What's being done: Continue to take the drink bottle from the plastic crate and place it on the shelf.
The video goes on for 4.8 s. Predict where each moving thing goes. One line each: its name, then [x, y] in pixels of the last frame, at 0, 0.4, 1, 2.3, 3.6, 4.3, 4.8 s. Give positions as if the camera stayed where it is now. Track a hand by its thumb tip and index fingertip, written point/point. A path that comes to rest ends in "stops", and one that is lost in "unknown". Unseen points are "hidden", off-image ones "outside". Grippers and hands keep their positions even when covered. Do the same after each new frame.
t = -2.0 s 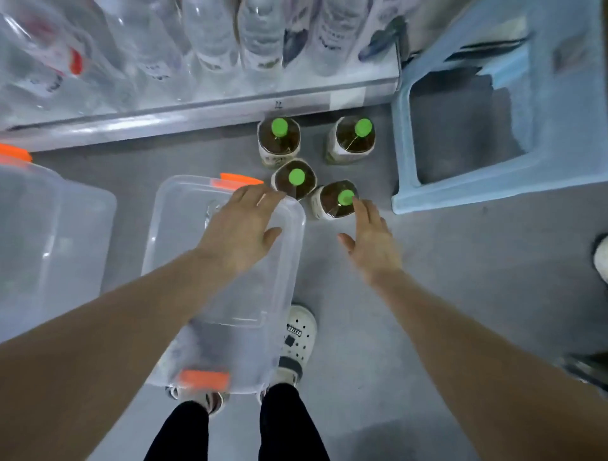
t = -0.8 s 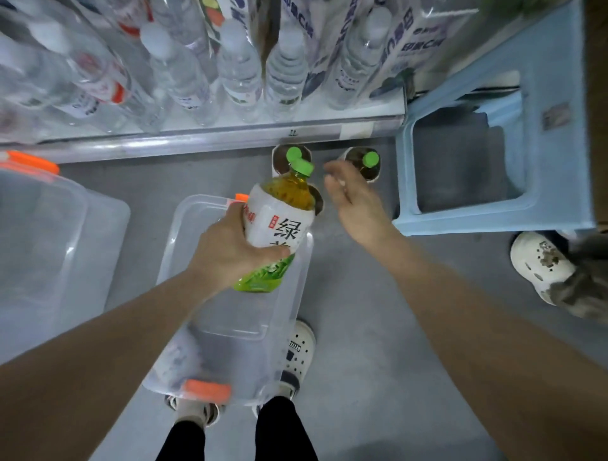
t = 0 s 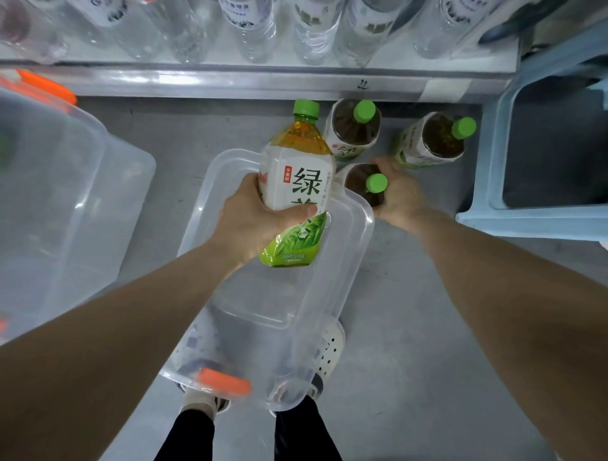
green tea bottle with white label: [295, 190] [300, 207] hidden hidden hidden hidden hidden
green tea bottle with white label: [361, 185] [453, 204] hidden hidden hidden hidden hidden
left hand: [316, 210]/[281, 185] [327, 221]/[286, 193] unknown
right hand: [356, 212]/[369, 166] [438, 212]/[487, 183] unknown

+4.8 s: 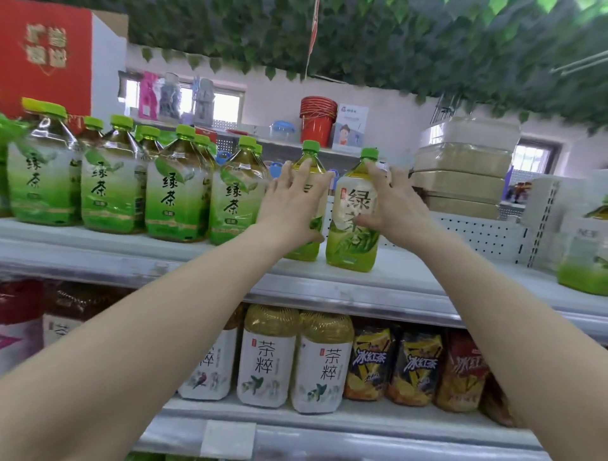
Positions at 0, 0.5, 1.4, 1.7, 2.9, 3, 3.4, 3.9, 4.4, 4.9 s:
green tea bottle with white label: [304, 204] [298, 201] [292, 208] stops
left hand: [324, 237]/[329, 166] [318, 235]/[329, 167] [352, 238]/[344, 185] [438, 316]/[423, 267] outside outside outside outside outside outside
right hand: [352, 218]/[367, 157] [348, 217]/[355, 163] [383, 228]/[387, 189] [475, 305]/[473, 260] outside outside outside outside outside outside

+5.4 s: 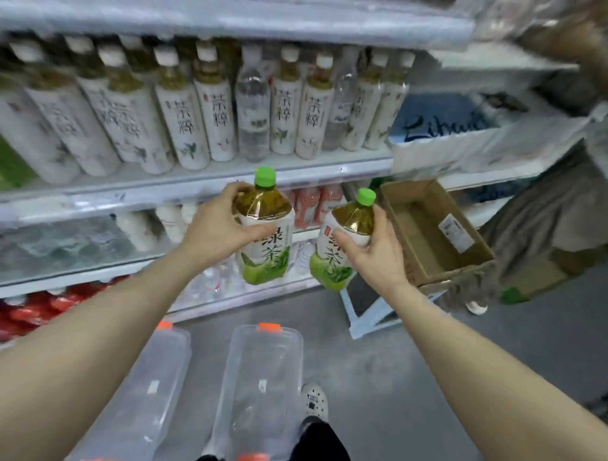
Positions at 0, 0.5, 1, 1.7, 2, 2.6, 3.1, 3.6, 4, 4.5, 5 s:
green tea bottle with white label: [263, 231] [258, 23] hidden hidden hidden hidden hidden hidden hidden outside outside
green tea bottle with white label: [342, 242] [414, 41] outside hidden outside outside hidden hidden hidden hidden hidden
left hand: [278, 230]/[256, 189] outside unknown
right hand: [336, 232]/[367, 205] outside unknown

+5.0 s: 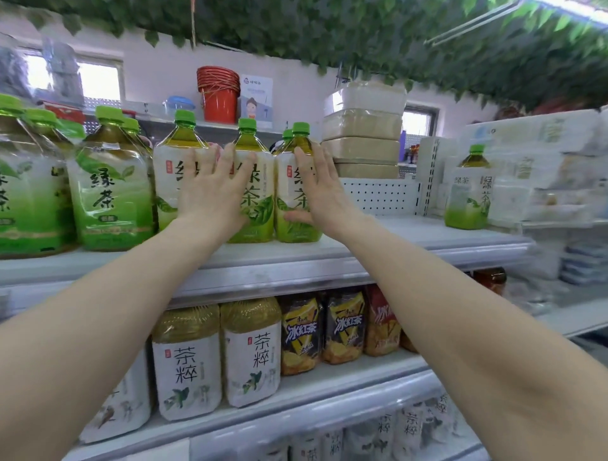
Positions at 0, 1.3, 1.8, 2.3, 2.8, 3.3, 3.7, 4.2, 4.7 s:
right hand: [283, 212]/[301, 148] outside outside outside outside outside outside outside unknown

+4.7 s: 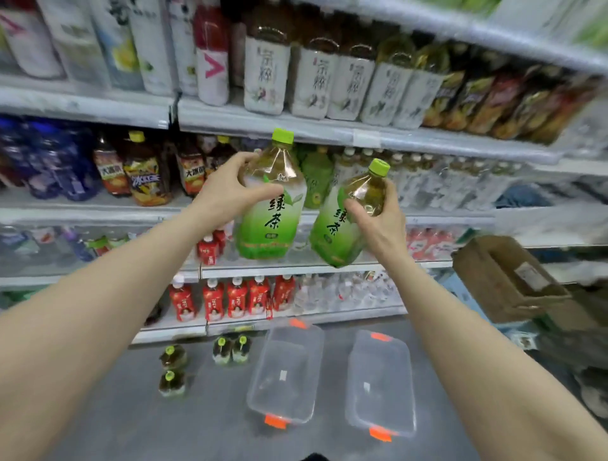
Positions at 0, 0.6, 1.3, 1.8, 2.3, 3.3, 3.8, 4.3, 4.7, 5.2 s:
green tea bottle with green label: [272, 201] [481, 112] [546, 19] outside outside outside outside outside outside outside
green tea bottle with green label: [350, 217] [580, 145] outside outside outside outside outside hidden hidden hidden
left hand: [284, 187]/[264, 159] [549, 83]/[473, 61] outside outside outside outside outside [491, 0]/outside outside [437, 104]/[433, 66]
right hand: [346, 201]/[370, 180] [591, 117]/outside outside outside outside outside [520, 7]/outside [503, 9]/outside outside [453, 102]/[453, 58]

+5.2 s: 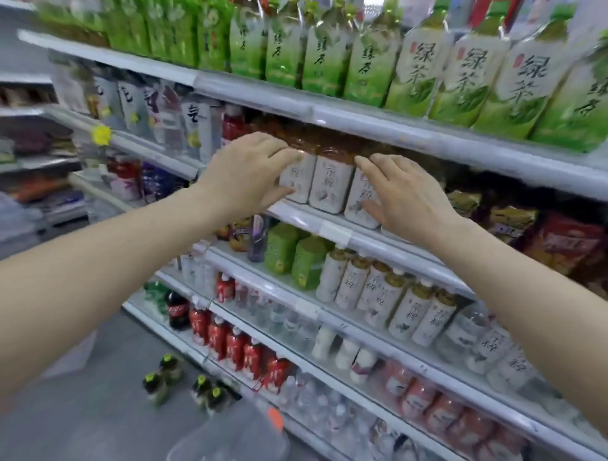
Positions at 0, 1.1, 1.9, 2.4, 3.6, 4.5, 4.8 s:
green tea bottle with green label: [155, 386] [155, 386] [155, 386] [153, 386] [137, 322] [274, 362] [335, 289]
green tea bottle with green label: [170, 367] [170, 367] [170, 367] [170, 364] [180, 349] [382, 433] [481, 322]
left hand: [291, 190]/[291, 154] [114, 319]/[117, 302] [142, 396]/[152, 372] [149, 396]/[150, 379] [138, 328]/[145, 316] [277, 376]/[294, 326] [346, 292]/[358, 245]
right hand: [363, 203]/[366, 157] [156, 327]/[161, 310] [175, 380]/[186, 363] [166, 374]/[178, 359] [170, 348]/[194, 355] [376, 415]/[425, 416] [479, 299]/[552, 282]

